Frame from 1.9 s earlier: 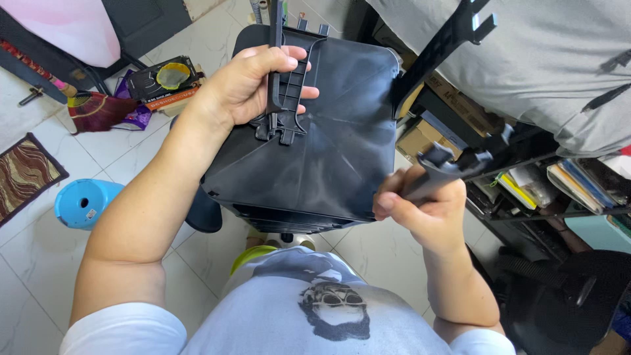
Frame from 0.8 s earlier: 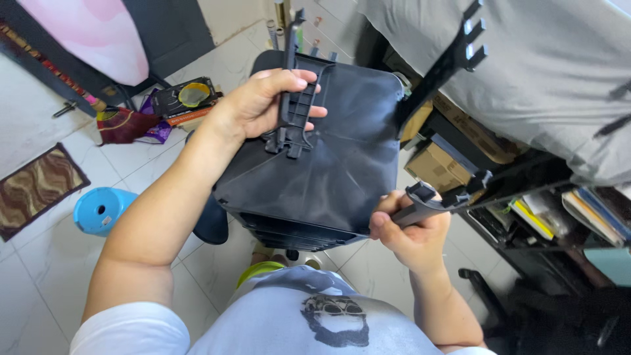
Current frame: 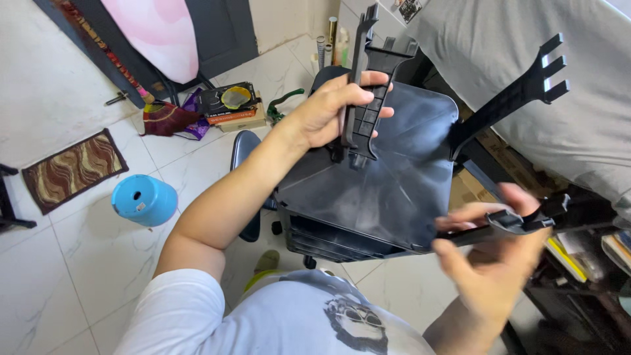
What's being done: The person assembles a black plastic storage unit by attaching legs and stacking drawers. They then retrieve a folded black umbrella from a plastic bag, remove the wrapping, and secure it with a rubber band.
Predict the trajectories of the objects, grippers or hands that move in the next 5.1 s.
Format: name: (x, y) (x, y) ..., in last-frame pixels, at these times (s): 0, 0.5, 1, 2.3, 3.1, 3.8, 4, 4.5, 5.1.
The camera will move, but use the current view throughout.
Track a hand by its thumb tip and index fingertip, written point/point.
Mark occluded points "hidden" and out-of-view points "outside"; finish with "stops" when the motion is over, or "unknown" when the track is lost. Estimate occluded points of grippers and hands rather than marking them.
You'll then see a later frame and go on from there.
black plastic pronged leg: (375, 99) (363, 100) (365, 105) (362, 99) (412, 119) (362, 41) (389, 38) (386, 46) (374, 57)
black plastic pronged leg: (355, 84) (347, 92) (352, 100) (324, 85) (284, 123) (310, 122) (309, 122) (318, 122) (320, 116)
left hand: (366, 95)/(385, 78) (359, 108)/(374, 88) (363, 117)/(378, 96) (361, 99)/(347, 89) (306, 127)/(300, 126) (332, 130)/(327, 116) (330, 132)/(325, 115) (335, 132)/(334, 114) (339, 129)/(340, 115)
right hand: (440, 236)/(502, 198) (461, 204)/(486, 209) (458, 201)/(482, 208) (375, 138)/(379, 120) (428, 130)/(402, 107) (342, 50)/(346, 57) (368, 40)/(369, 49) (369, 50)/(372, 53) (354, 66)/(355, 68)

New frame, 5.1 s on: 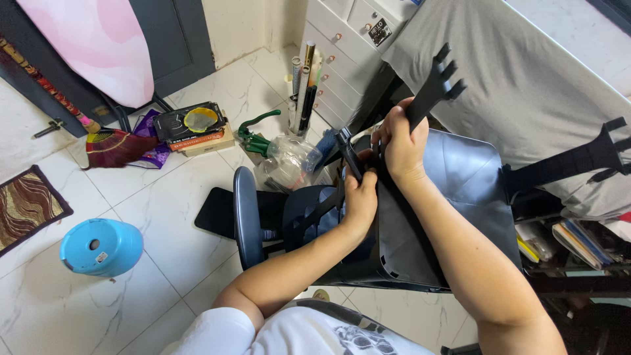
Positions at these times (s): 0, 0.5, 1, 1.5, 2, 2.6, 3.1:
black plastic tiered rack: (449, 209) (449, 209) (437, 211) (434, 203) (415, 210) stops
black plastic pronged leg: (422, 104) (415, 104) (431, 115) (415, 113) (396, 120) (365, 128) (365, 128)
black plastic pronged leg: (350, 156) (349, 152) (362, 165) (355, 160) (341, 170) (377, 185) (427, 228)
left hand: (373, 168)/(370, 153) (372, 161)/(372, 149) (376, 190)/(371, 171) (374, 188)/(369, 159) (354, 172)/(362, 152) (331, 208)/(325, 174) (363, 194)/(351, 173)
right hand: (394, 110)/(394, 111) (386, 111)/(402, 101) (410, 99)/(421, 112) (389, 100)/(404, 105) (367, 147)/(388, 119) (370, 171)/(358, 152) (416, 218)/(409, 213)

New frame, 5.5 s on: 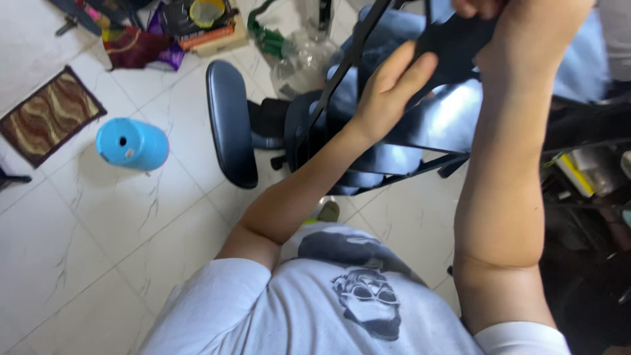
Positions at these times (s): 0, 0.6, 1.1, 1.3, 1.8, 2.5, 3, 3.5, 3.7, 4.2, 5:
black plastic tiered rack: (444, 108) (471, 53) (475, 43) (399, 5) outside outside outside outside outside (112, 24) (112, 24)
black plastic pronged leg: (582, 136) (582, 136) outside (535, 43) outside outside outside outside stops
black plastic pronged leg: (370, 22) hidden hidden hidden hidden outside outside outside outside hidden hidden
black plastic pronged leg: (456, 49) (318, 31) (325, 4) outside outside (102, 66) (128, 79) (105, 58) (73, 43) (116, 61) (116, 61)
black square plastic shelf panel: (240, 109) (240, 109) (240, 109) (240, 109) (240, 109) (240, 109) (240, 109) (240, 109) (240, 109) (256, 106) (216, 91)
left hand: (426, 59)/(443, 51) (337, 70)/(356, 74) (313, 21)/(349, 13) outside outside outside (89, 25)/(86, 8) (78, 5)/outside (69, 10)/(65, 1) (235, 114)/(235, 106) (205, 99)/(202, 94)

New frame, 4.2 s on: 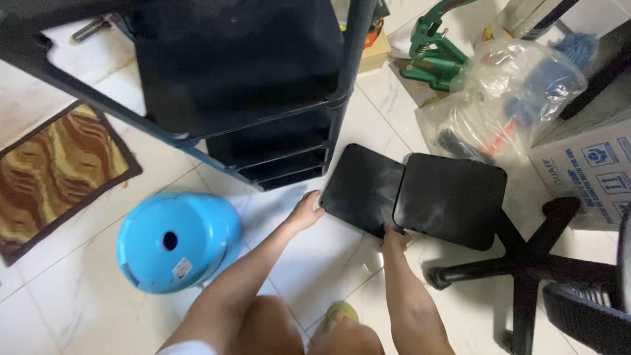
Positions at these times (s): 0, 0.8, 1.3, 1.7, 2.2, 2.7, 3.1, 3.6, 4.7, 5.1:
black square plastic shelf panel: (361, 189) (354, 207) hidden hidden hidden hidden hidden hidden hidden hidden
left hand: (326, 209)/(326, 192) (319, 246)/(308, 222) unknown
right hand: (386, 224)/(401, 232) (364, 267)/(368, 254) unknown

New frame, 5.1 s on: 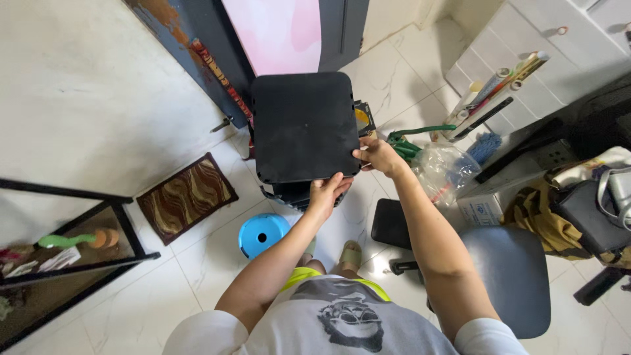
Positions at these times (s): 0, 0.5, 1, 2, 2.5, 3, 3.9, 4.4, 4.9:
black square plastic shelf panel: (306, 126) (303, 127) (302, 132) (342, 137) (404, 131) (430, 120) (419, 125) stops
left hand: (340, 174)/(341, 170) (335, 173)/(335, 169) (336, 176)/(334, 174) (360, 190)/(362, 186) (399, 187)/(402, 184) (406, 179)/(404, 176) (402, 181)/(400, 177) (400, 182)/(392, 171) (409, 188)/(389, 171)
right hand: (353, 152)/(354, 148) (349, 151)/(355, 146) (349, 155)/(353, 150) (383, 175)/(387, 172) (426, 183)/(427, 180) (433, 184)/(439, 184) (428, 183)/(431, 183) stops

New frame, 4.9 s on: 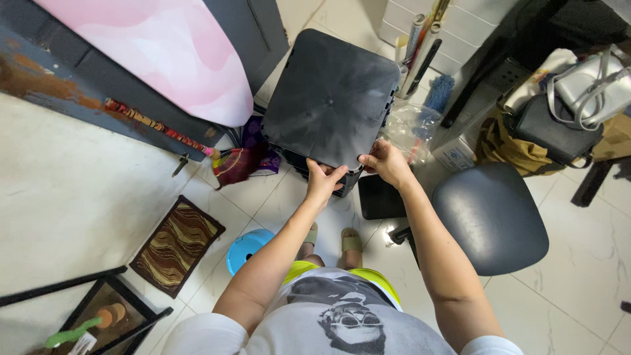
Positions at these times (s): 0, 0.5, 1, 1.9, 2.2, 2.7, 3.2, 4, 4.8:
black square plastic shelf panel: (330, 102) (331, 108) (329, 107) (333, 107) (331, 107) (329, 108) (325, 110) (326, 116) (327, 116)
left hand: (345, 167)/(323, 157) (343, 170)/(320, 157) (342, 169)/(322, 160) (338, 169)/(320, 160) (338, 169)/(320, 162) (323, 161)/(309, 155) (258, 148)/(262, 142) (282, 140)/(272, 146) (278, 103)/(281, 96)
right hand: (361, 157)/(366, 154) (361, 159)/(367, 157) (359, 160)/(364, 155) (357, 161)/(366, 159) (355, 168)/(361, 158) (359, 167)/(364, 156) (360, 168)/(366, 159) (286, 154)/(283, 162) (287, 161)/(285, 165)

